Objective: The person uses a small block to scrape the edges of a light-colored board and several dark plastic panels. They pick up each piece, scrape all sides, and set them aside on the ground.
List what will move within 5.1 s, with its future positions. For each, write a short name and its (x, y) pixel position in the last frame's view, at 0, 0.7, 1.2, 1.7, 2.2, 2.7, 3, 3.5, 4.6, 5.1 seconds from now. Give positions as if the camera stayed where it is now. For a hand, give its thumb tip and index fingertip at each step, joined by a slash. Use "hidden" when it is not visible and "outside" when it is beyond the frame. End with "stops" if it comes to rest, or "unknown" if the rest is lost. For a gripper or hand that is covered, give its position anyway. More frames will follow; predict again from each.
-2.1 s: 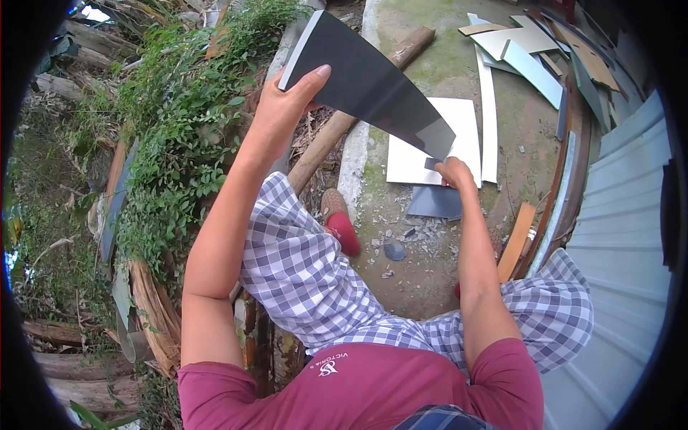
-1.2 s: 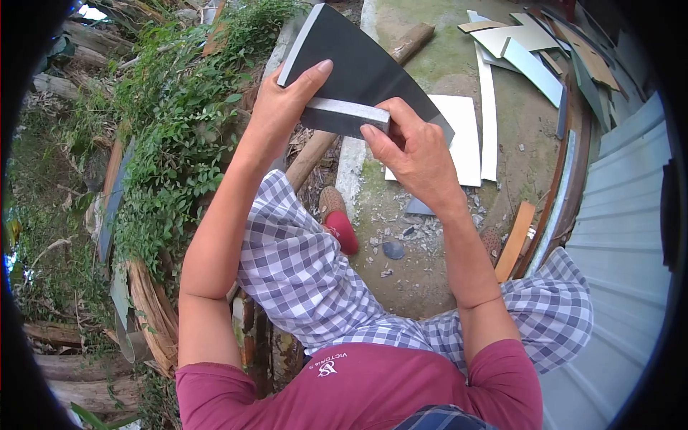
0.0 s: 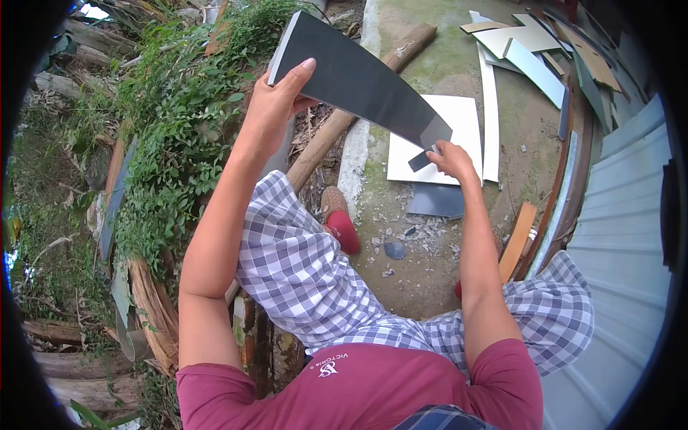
long dark gray panel: (368, 86) (362, 81) (361, 82) (361, 88) (359, 86) (358, 83) (357, 82) (359, 71) (357, 64) (358, 64)
small dark scraping block: (423, 159) (407, 153) (387, 146) (435, 164) (409, 147) (374, 142) (373, 135) (348, 112) (371, 97) (360, 108)
right hand: (428, 155)/(437, 159) (417, 141)/(428, 148) (398, 129)/(399, 136) (433, 154)/(439, 158) (417, 135)/(421, 139) (391, 126)/(389, 134) (386, 122)/(388, 128) (374, 105)/(371, 105) (408, 90)/(395, 94) (391, 96)/(382, 103)

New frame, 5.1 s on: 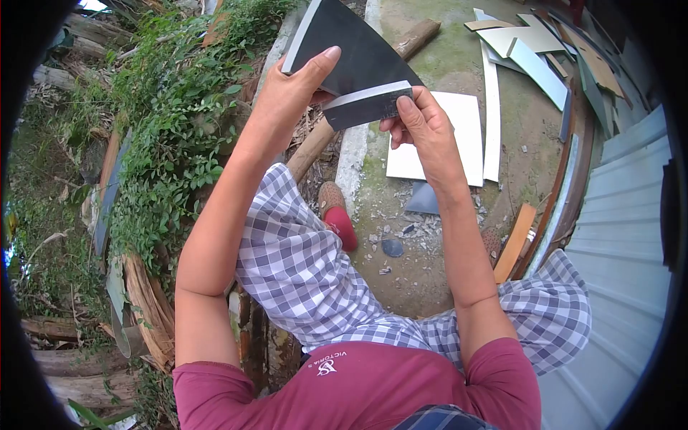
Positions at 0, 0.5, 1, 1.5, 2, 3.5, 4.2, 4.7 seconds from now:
long dark gray panel: (369, 60) (371, 69) (367, 72) (369, 70) (370, 70) (367, 73) (365, 75) (357, 84)
small dark scraping block: (369, 106) (363, 114) (365, 122) (362, 117) (362, 116) (371, 127) (375, 131) (386, 138)
left hand: (338, 52)/(337, 58) (331, 50)/(335, 57) (318, 48)/(327, 55) (325, 52)/(330, 58) (330, 54)/(334, 59) (318, 46)/(329, 53) (317, 50)/(324, 56) (302, 59)/(312, 69)
right hand: (403, 96)/(392, 102) (394, 102)/(383, 111) (393, 106)/(383, 117) (392, 103)/(382, 109) (388, 105)/(383, 107) (390, 116)/(385, 117) (394, 118)/(388, 120) (401, 126)/(396, 129)

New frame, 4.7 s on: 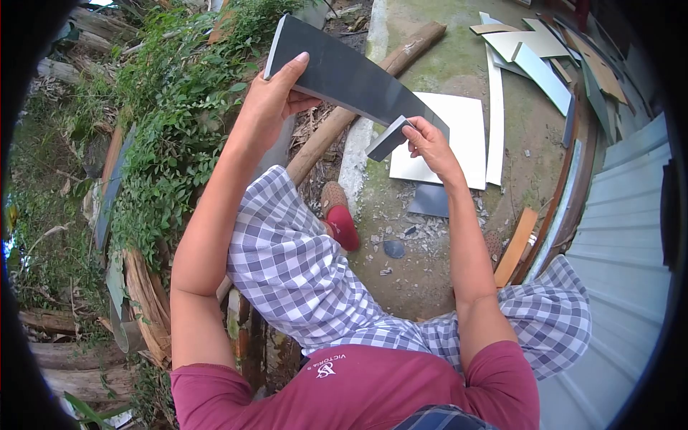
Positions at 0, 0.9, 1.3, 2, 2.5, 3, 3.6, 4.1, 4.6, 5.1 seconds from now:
long dark gray panel: (360, 83) (365, 98) (373, 93) (378, 96) (379, 96) (376, 98) (370, 92) (350, 55) (365, 91) (368, 98)
small dark scraping block: (389, 139) (420, 156) (432, 161) (444, 172) (445, 165) (425, 154) (399, 127) (345, 90) (387, 133) (412, 146)
left hand: (304, 56)/(314, 66) (303, 66)/(312, 76) (315, 63)/(320, 72) (317, 64)/(321, 72) (318, 64)/(322, 73) (314, 67)/(319, 77) (317, 65)/(321, 77) (329, 41)/(330, 60) (314, 58)/(321, 77) (309, 60)/(313, 75)
right hand: (404, 127)/(400, 130) (430, 146)/(429, 150) (443, 152)/(442, 157) (454, 162)/(456, 166) (456, 163)/(454, 166) (442, 140)/(440, 146) (427, 115)/(419, 118) (368, 85)/(368, 78) (407, 126)/(406, 118) (429, 142)/(426, 137)

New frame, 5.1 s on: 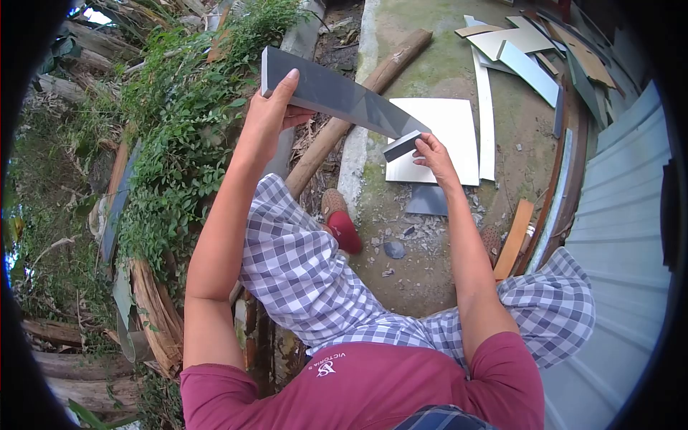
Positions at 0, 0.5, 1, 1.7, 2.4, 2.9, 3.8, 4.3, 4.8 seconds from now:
long dark gray panel: (350, 101) (358, 99) (357, 92) (352, 84) (363, 99) (376, 112) (356, 94) (376, 100) (372, 102)
small dark scraping block: (402, 146) (437, 165) (459, 95) (394, 102) (376, 46) (456, 123) (397, 86) (394, 112) (439, 165)
left hand: (295, 71)/(301, 84) (302, 69)/(309, 83) (308, 76)/(312, 83) (317, 77)/(317, 78) (332, 94)/(331, 88) (315, 111)/(313, 103) (306, 75)/(314, 89) (311, 73)/(320, 89) (308, 73)/(315, 86)
right hand: (417, 140)/(415, 136) (443, 165)/(449, 167) (480, 108)/(474, 108) (402, 110)/(403, 108) (378, 60)/(393, 31) (455, 130)/(462, 122) (397, 97)/(405, 93) (394, 122)/(403, 118) (433, 168)/(442, 175)

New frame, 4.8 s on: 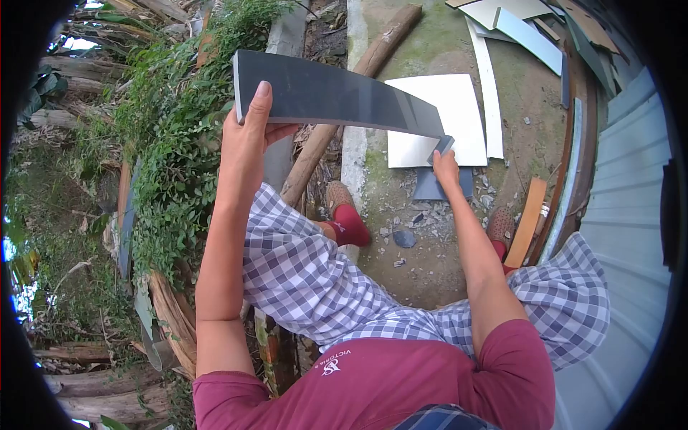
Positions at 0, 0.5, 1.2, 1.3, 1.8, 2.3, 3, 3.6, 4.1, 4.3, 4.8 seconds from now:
long dark gray panel: (344, 99) (337, 96) (345, 92) (341, 94) (347, 93) (364, 89) (377, 106) (349, 151) (412, 136) (428, 151) (441, 160)
small dark scraping block: (442, 147) (432, 141) (321, 138) (364, 138) (446, 147) (451, 151) (460, 110) (396, 148) (445, 135) (455, 138) (464, 142)
left hand: (264, 83)/(281, 91) (257, 82)/(274, 92) (274, 77)/(282, 86) (269, 82)/(277, 87) (277, 82)/(285, 88) (280, 78)/(289, 82) (300, 113)/(309, 98) (238, 81)/(266, 79) (318, 98)/(297, 75) (354, 157)/(339, 98) (376, 213)/(388, 156)
right hand: (435, 151)/(446, 157) (436, 149)/(446, 150) (340, 146)/(356, 131) (377, 145)/(390, 136) (453, 150)/(459, 156) (458, 153)/(457, 161) (449, 117)/(445, 103) (385, 162)/(393, 151) (430, 134)/(428, 137) (441, 136)/(441, 140) (456, 146)/(462, 154)

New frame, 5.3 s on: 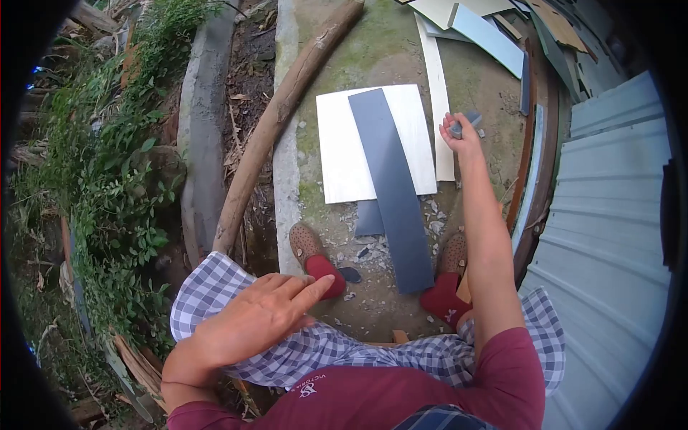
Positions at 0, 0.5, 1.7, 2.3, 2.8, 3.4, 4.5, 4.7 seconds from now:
long dark gray panel: (391, 185) (391, 185) (391, 185) (397, 185) (349, 133) (341, 128) stops
small dark scraping block: (464, 124) (471, 63) (483, 137) (483, 215) (503, 225) (374, 265) (397, 216) (410, 184)
pale blue board with olive edges: (490, 39) (490, 39) (478, 96) (464, 179) (490, 188) (355, 235) (375, 264) (374, 260)
left hand: (316, 323)/(328, 279) (317, 246)/(316, 224) (280, 303)/(283, 258) (408, 271)/(407, 275) (340, 205)/(348, 208) (319, 221)/(315, 207) (350, 264)/(343, 243) (348, 261)/(341, 239)
right hand: (456, 112)/(450, 115) (472, 51)/(466, 55) (471, 125)/(472, 123) (470, 209)/(474, 194) (493, 217)/(498, 202) (356, 267)/(355, 255) (399, 229)/(407, 211) (411, 193)/(419, 182)

